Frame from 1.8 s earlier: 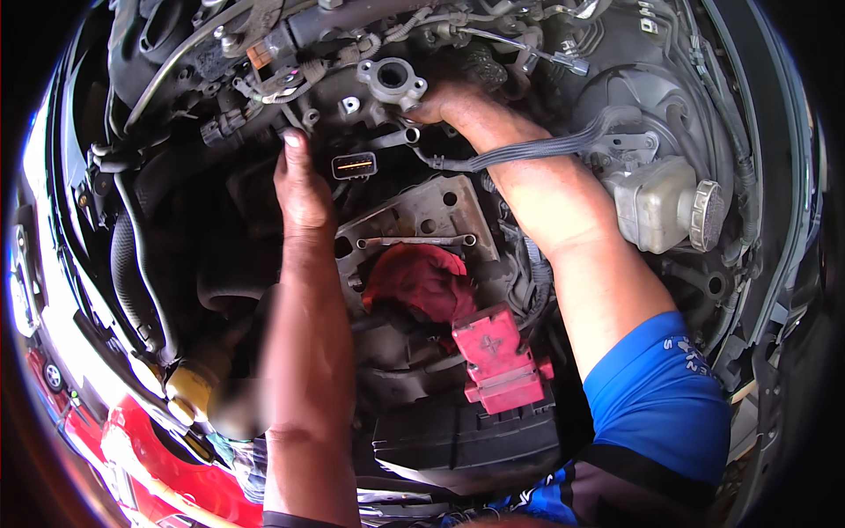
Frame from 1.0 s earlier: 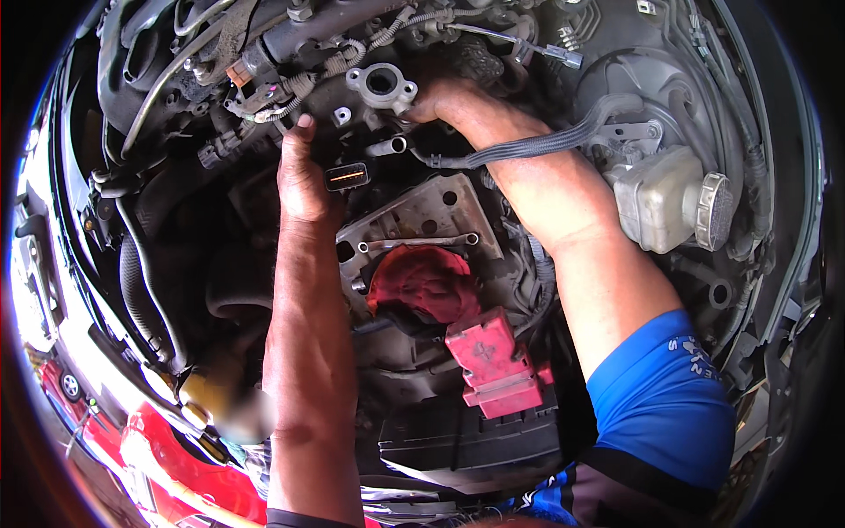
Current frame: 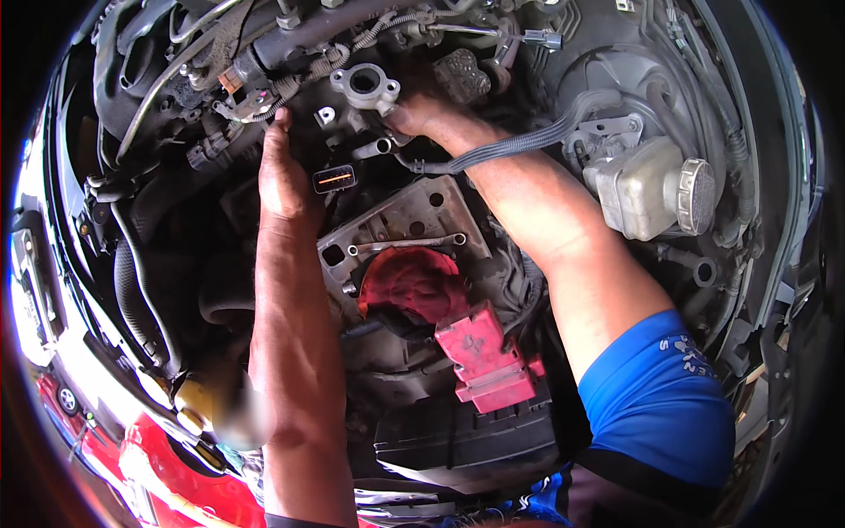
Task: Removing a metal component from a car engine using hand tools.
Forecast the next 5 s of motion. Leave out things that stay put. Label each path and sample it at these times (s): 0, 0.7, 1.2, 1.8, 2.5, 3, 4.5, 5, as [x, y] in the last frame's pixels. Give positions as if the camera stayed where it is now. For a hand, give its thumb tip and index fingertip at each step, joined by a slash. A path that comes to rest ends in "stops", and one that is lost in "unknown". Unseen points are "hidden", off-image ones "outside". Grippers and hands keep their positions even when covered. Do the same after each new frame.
cast metal intake housing: [339, 110] [334, 111] [333, 111] [333, 109] [335, 111] [335, 112] [362, 111] [350, 121]
left hand: [276, 108]/[312, 100] [279, 112]/[310, 101] [278, 106]/[309, 101] [274, 111]/[309, 98] [277, 111]/[306, 102] [278, 112]/[307, 103] [335, 162]/[318, 132] [333, 165]/[316, 131]
right hand: [359, 112]/[358, 69] [366, 103]/[355, 53] [363, 100]/[360, 57] [351, 87]/[368, 47] [365, 101]/[368, 59] [365, 108]/[361, 67] [403, 94]/[393, 80] [354, 85]/[361, 90]

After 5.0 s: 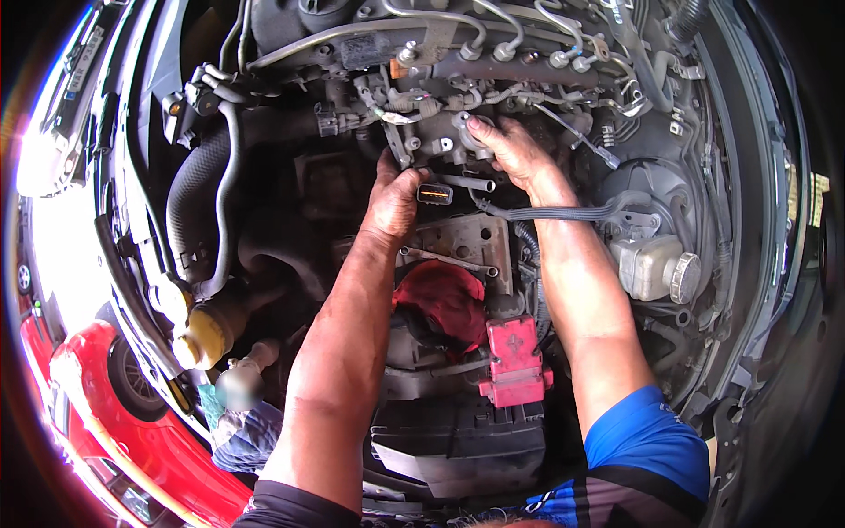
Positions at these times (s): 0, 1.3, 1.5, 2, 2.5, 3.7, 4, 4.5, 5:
cast metal intake housing: [446, 143] hidden hidden hidden hidden [426, 145] [430, 146] [448, 137] [446, 143]
left hand: [420, 172]/[407, 137] [576, 143]/[553, 139] [582, 134]/[566, 128] [558, 139]/[550, 135] [567, 129]/[549, 130] [460, 219]/[447, 170] [465, 230]/[445, 175] [491, 216]/[469, 159] [495, 221]/[477, 166]

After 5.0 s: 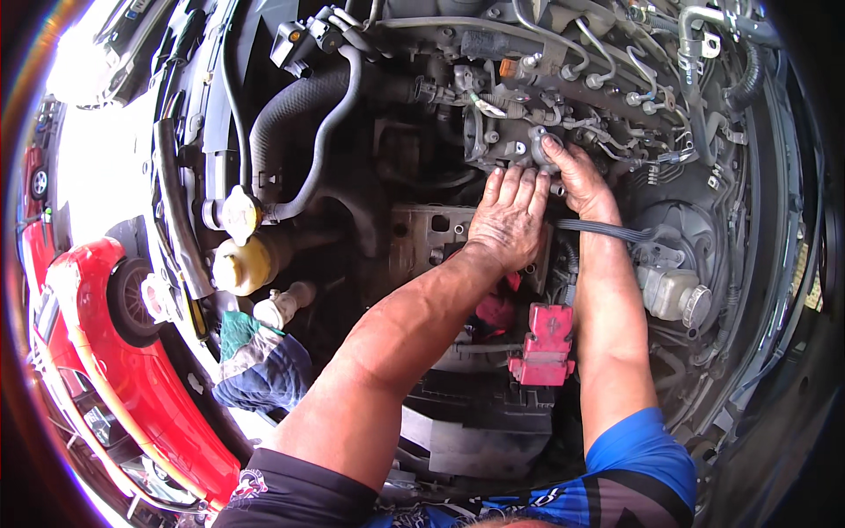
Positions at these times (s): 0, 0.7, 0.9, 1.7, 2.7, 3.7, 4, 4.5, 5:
red and black cloth: [495, 306] [495, 306] [495, 306] [495, 306] [495, 306] [495, 306] [495, 306] [495, 306] [485, 284]
left hand: [544, 224]/[541, 171] [548, 227]/[548, 168] [579, 225]/[586, 177] [585, 238]/[581, 201] [585, 235]/[581, 197] [593, 242]/[586, 204] [587, 238]/[584, 204] [552, 224]/[554, 203] [451, 270]/[436, 252]
right hand: [548, 136]/[536, 140] [556, 127]/[547, 153] [554, 129]/[539, 143] [555, 138]/[541, 151] [555, 135]/[541, 152] [557, 130]/[541, 151] [551, 135]/[535, 152] [588, 167]/[579, 168] [494, 290]/[496, 273]

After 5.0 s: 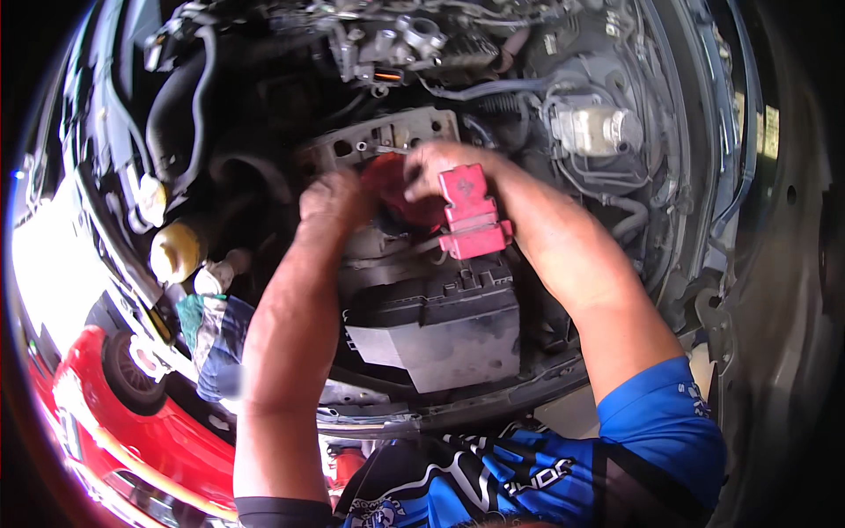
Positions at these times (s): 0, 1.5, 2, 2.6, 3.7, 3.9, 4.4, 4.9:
cast metal intake housing: [389, 48] [376, 48] [383, 46] [375, 60] [460, 60] [516, 29] [619, 61] [668, 209]
red and black cloth: [400, 191] [418, 58] [428, 56] [425, 54] [551, 94] [581, 119] [568, 190] [567, 277]
left hand: [366, 192]/[348, 182] [398, 82]/[377, 93] [404, 78]/[382, 92] [406, 82]/[387, 96] [335, 215]/[302, 160] [313, 207]/[292, 168] [316, 205]/[287, 162] [306, 196]/[273, 156]
right hand: [413, 196]/[412, 180] [400, 24]/[411, 36] [399, 29]/[411, 43] [382, 33]/[392, 45] [511, 29]/[492, 32] [537, 14]/[506, 28] [671, 68]/[552, 65] [667, 186]/[570, 170]

